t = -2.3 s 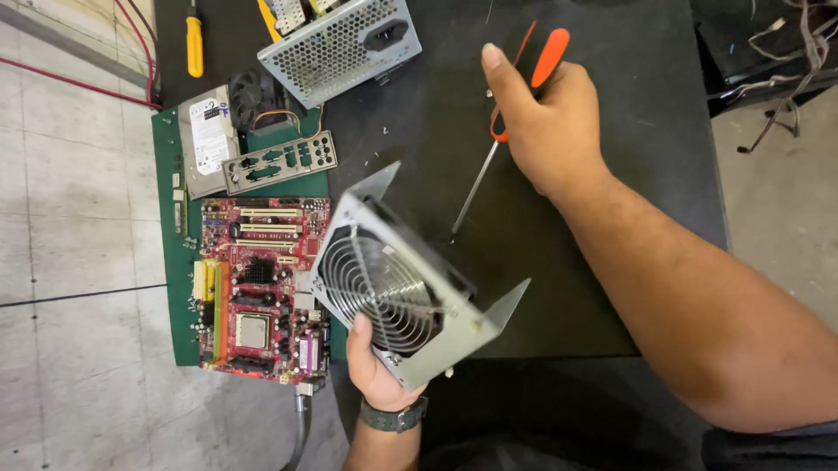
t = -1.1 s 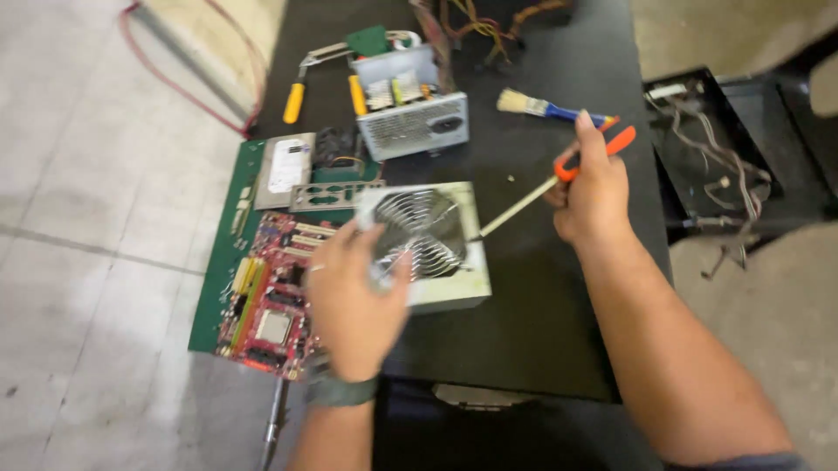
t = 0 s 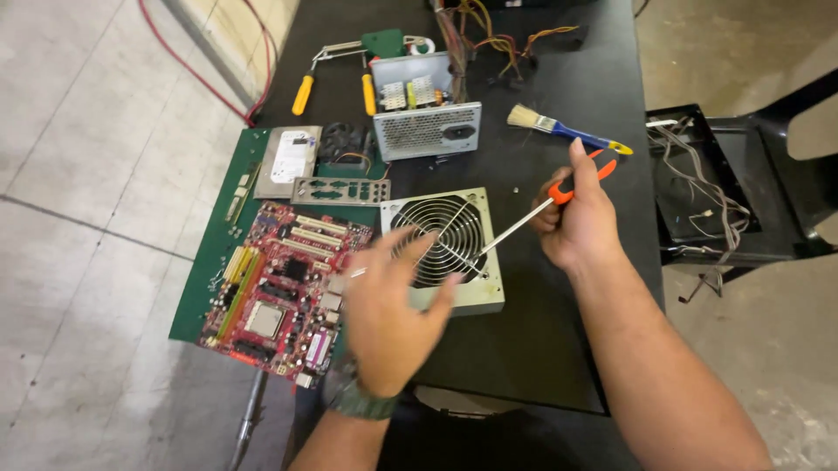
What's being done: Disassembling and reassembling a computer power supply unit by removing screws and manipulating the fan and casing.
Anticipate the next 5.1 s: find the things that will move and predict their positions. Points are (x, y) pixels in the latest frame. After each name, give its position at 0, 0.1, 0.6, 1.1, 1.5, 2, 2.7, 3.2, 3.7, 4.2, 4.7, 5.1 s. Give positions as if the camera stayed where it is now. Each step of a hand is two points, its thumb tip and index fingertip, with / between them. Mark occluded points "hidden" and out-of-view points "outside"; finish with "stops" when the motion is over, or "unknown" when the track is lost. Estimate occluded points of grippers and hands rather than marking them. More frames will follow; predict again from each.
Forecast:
power supply cover with fan: (441, 249) (441, 249) (441, 249) (441, 249) (441, 249) (441, 249) (433, 247) (427, 247) (434, 249) (449, 274) (461, 281) (461, 278)
orange and black screwdriver: (557, 196) (552, 199) (549, 197) (549, 198) (560, 201) (527, 213) (626, 197) (556, 225) (611, 253) (672, 328) (669, 388) (647, 402)
small silver screw: (479, 255) (468, 256) (453, 253) (451, 253) (450, 254) (465, 256) (487, 258) (462, 268) (475, 277) (507, 307) (512, 336) (506, 344)
left hand: (460, 271)/(434, 236) (478, 272)/(470, 247) (438, 258)/(454, 236) (444, 261)/(451, 251) (439, 258)/(449, 251) (453, 269)/(459, 250) (473, 307)/(461, 257) (466, 310)/(454, 261) (396, 262)/(388, 249) (397, 297)/(407, 261) (408, 309)/(416, 266) (406, 304)/(403, 279)
right hand: (578, 141)/(569, 188) (577, 143)/(551, 194) (581, 144)/(548, 191) (579, 144)/(546, 190) (605, 155)/(558, 183) (550, 160)/(520, 198) (669, 132)/(630, 188) (566, 162)/(561, 211) (656, 187)/(635, 235) (744, 286)/(697, 320) (727, 358)/(695, 384) (701, 387)/(677, 399)

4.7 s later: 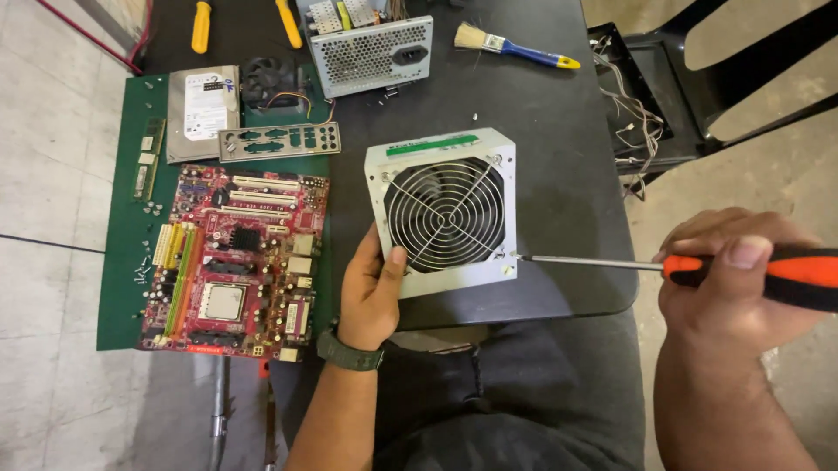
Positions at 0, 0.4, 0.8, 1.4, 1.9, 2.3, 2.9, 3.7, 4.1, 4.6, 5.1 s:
power supply cover with fan: (444, 216) (441, 213) (445, 214) (447, 217) (448, 217) (449, 217) (440, 210) (424, 194) (421, 196) (427, 195) (411, 180)
orange and black screwdriver: (678, 270) (664, 286) (680, 294) (681, 298) (659, 305) (647, 312) (580, 315) (527, 184) (511, 155) (518, 167) (501, 196)
small silver screw: (516, 256) (514, 265) (521, 264) (521, 265) (509, 262) (500, 264) (477, 258) (444, 239) (451, 229) (456, 225) (424, 219)
left hand: (397, 254)/(393, 208) (392, 250)/(381, 224) (393, 248)/(383, 262) (393, 249)/(385, 262) (394, 247)/(388, 261) (395, 249)/(387, 263) (388, 240)/(385, 258) (378, 214)/(380, 234) (375, 214)/(377, 238) (376, 216)/(384, 223) (369, 226)/(359, 194)
right hand: (739, 227)/(696, 262) (725, 257)/(684, 278) (751, 270)/(695, 286) (755, 275)/(697, 292) (723, 294)/(680, 299) (703, 301)/(669, 305) (546, 282)/(559, 302) (483, 177)/(572, 77) (516, 119)/(547, 57) (543, 150)/(578, 85) (556, 225)/(550, 144)

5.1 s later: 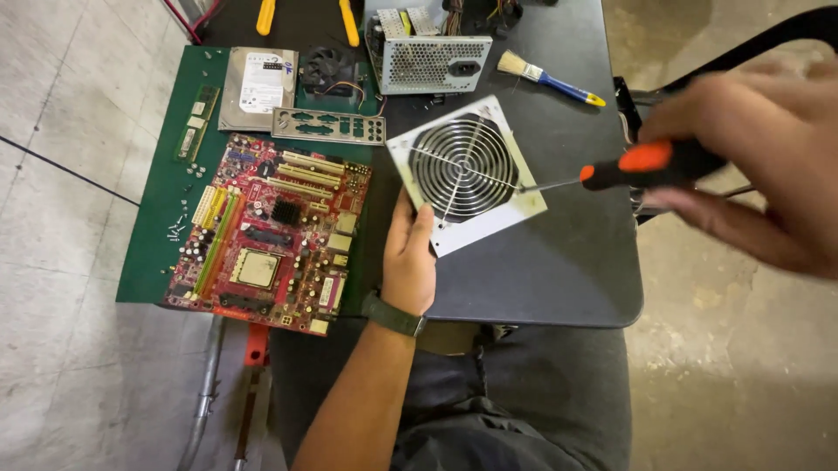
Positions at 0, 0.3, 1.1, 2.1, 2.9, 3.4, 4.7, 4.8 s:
power supply cover with fan: (465, 174) (438, 170) (432, 196) (439, 207) (492, 225) (482, 220) stops
orange and black screwdriver: (596, 175) (597, 211) (609, 231) (603, 294) (617, 318) (610, 321) (610, 332) (604, 330)
small silver screw: (519, 190) (498, 160) (496, 196) (505, 218) (526, 249) (530, 244) (542, 253) (535, 252)
left hand: (424, 208)/(411, 181) (440, 233)/(405, 179) (429, 254)/(388, 191) (455, 270)/(435, 213) (489, 292)/(510, 259) (498, 298)/(491, 236) (488, 301)/(488, 239) (482, 298)/(484, 241)
right hand: (646, 201)/(649, 135) (666, 289)/(649, 232) (669, 281)/(672, 223) (637, 351)/(659, 315) (658, 372)/(673, 342) (645, 373)/(659, 348) (639, 381)/(663, 359) (635, 384)/(653, 354)

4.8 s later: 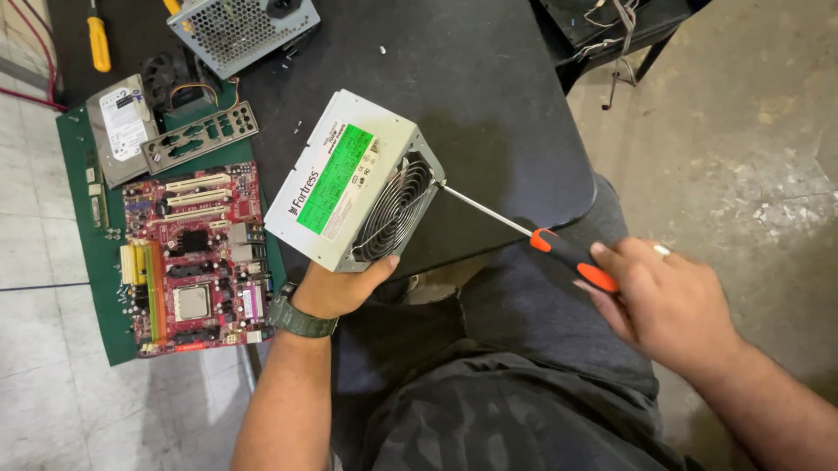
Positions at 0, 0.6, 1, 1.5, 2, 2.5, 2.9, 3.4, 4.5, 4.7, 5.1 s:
power supply cover with fan: (356, 183) (360, 183) (362, 179) (366, 182) (368, 183) (375, 182) (370, 173) (368, 170) (358, 154) stops
orange and black screwdriver: (542, 241) (541, 250) (537, 254) (545, 254) (542, 263) (542, 262) (539, 263) (543, 257) (537, 243) (539, 247) (538, 251)
left hand: (394, 257)/(370, 200) (394, 257)/(377, 209) (395, 254)/(382, 210) (398, 255)/(391, 206) (399, 258)/(393, 207) (424, 250)/(401, 202) (410, 238)/(383, 191) (407, 236)/(389, 192) (392, 220)/(376, 174) (389, 219)/(370, 170) (389, 220)/(380, 176)
right hand: (589, 288)/(602, 249) (561, 295)/(585, 268) (585, 250)/(556, 297) (576, 261)/(555, 291) (566, 274)/(548, 298) (557, 277)/(541, 293) (563, 272)/(533, 277) (566, 293)/(541, 253) (572, 289)/(571, 226) (570, 292)/(571, 233) (566, 308)/(564, 251)

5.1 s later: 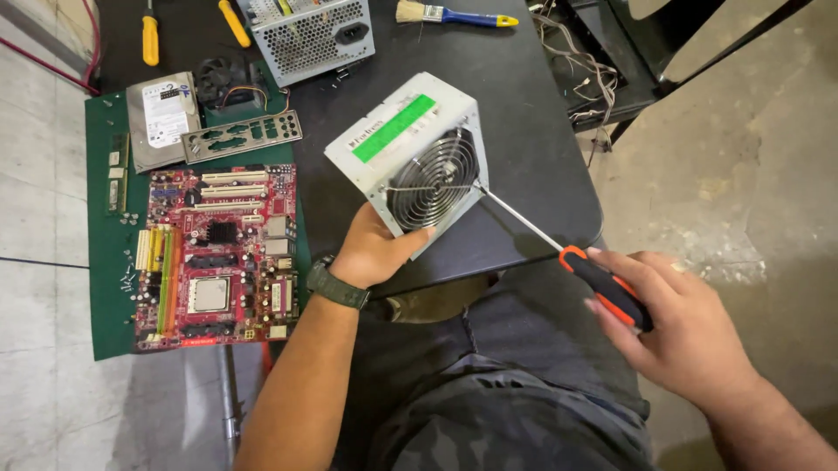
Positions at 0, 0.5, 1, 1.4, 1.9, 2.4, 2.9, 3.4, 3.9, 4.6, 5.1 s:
power supply cover with fan: (411, 164) (414, 161) (422, 165) (419, 164) (424, 169) (429, 170) (429, 167) (431, 169) (431, 167) (392, 184) (420, 196)
orange and black screwdriver: (572, 258) (572, 259) (573, 262) (570, 263) (563, 272) (563, 273) (558, 275) (551, 279) (553, 272) (596, 189) (525, 206)
small silver screw: (478, 186) (477, 186) (481, 193) (480, 192) (482, 200) (483, 203) (484, 200) (486, 202) (483, 198) hidden hidden
left hand: (430, 225)/(424, 186) (431, 228)/(432, 192) (430, 233)/(436, 204) (431, 232)/(429, 190) (431, 238)/(434, 193) (430, 240)/(434, 196) (431, 242)/(440, 208) (434, 239)/(441, 204) (430, 239)/(436, 204) (397, 238)/(386, 189) (368, 211)/(351, 157)
right hand: (595, 309)/(597, 258) (602, 299)/(598, 265) (598, 298)/(600, 276) (581, 298)/(608, 285) (564, 302)/(583, 297) (564, 301)/(579, 308) (556, 301)/(567, 284) (550, 306)/(568, 285) (551, 286)/(555, 293) (547, 185)/(523, 168) (494, 215)/(473, 209)

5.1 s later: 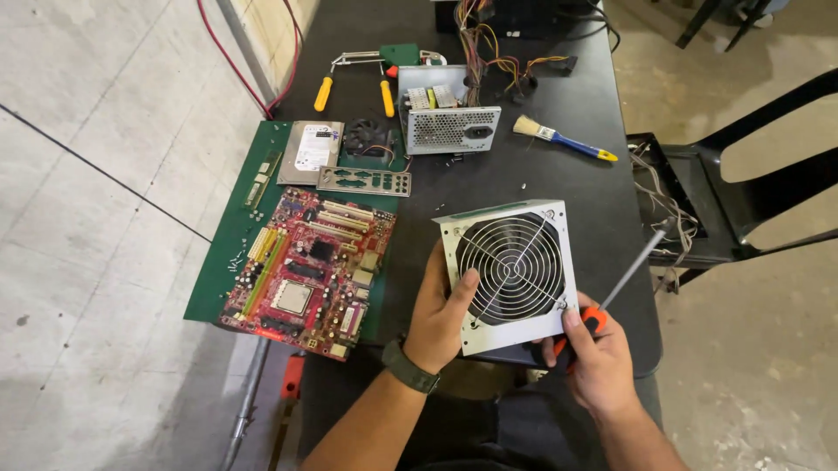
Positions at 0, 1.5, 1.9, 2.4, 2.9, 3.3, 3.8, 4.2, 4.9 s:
power supply cover with fan: (508, 275) (531, 261) (530, 262) (505, 267) (466, 261) (466, 254) (462, 252) (462, 251) (468, 249)
orange and black screwdriver: (597, 314) (628, 299) (632, 307) (603, 286) (576, 218) (536, 180) (534, 199) (518, 204) (518, 204)
small silver screw: (524, 186) (524, 186) (524, 186) (524, 186) (524, 186) (524, 186) (524, 186) (527, 213) (533, 275)
left hand: (469, 273)/(464, 227) (492, 293)/(496, 281) (486, 295)/(496, 277) (466, 280)/(475, 260) (425, 281)/(425, 253) (431, 275)/(424, 245) (428, 267)/(428, 244) (428, 265)/(427, 243) (448, 295)/(431, 247)
right hand: (566, 312)/(546, 301) (607, 291)/(597, 289) (617, 297)/(607, 293) (586, 280)/(575, 281) (566, 220)/(578, 226) (528, 187)/(537, 180) (522, 213)/(523, 202) (496, 176)/(495, 174) (537, 281)/(536, 280)

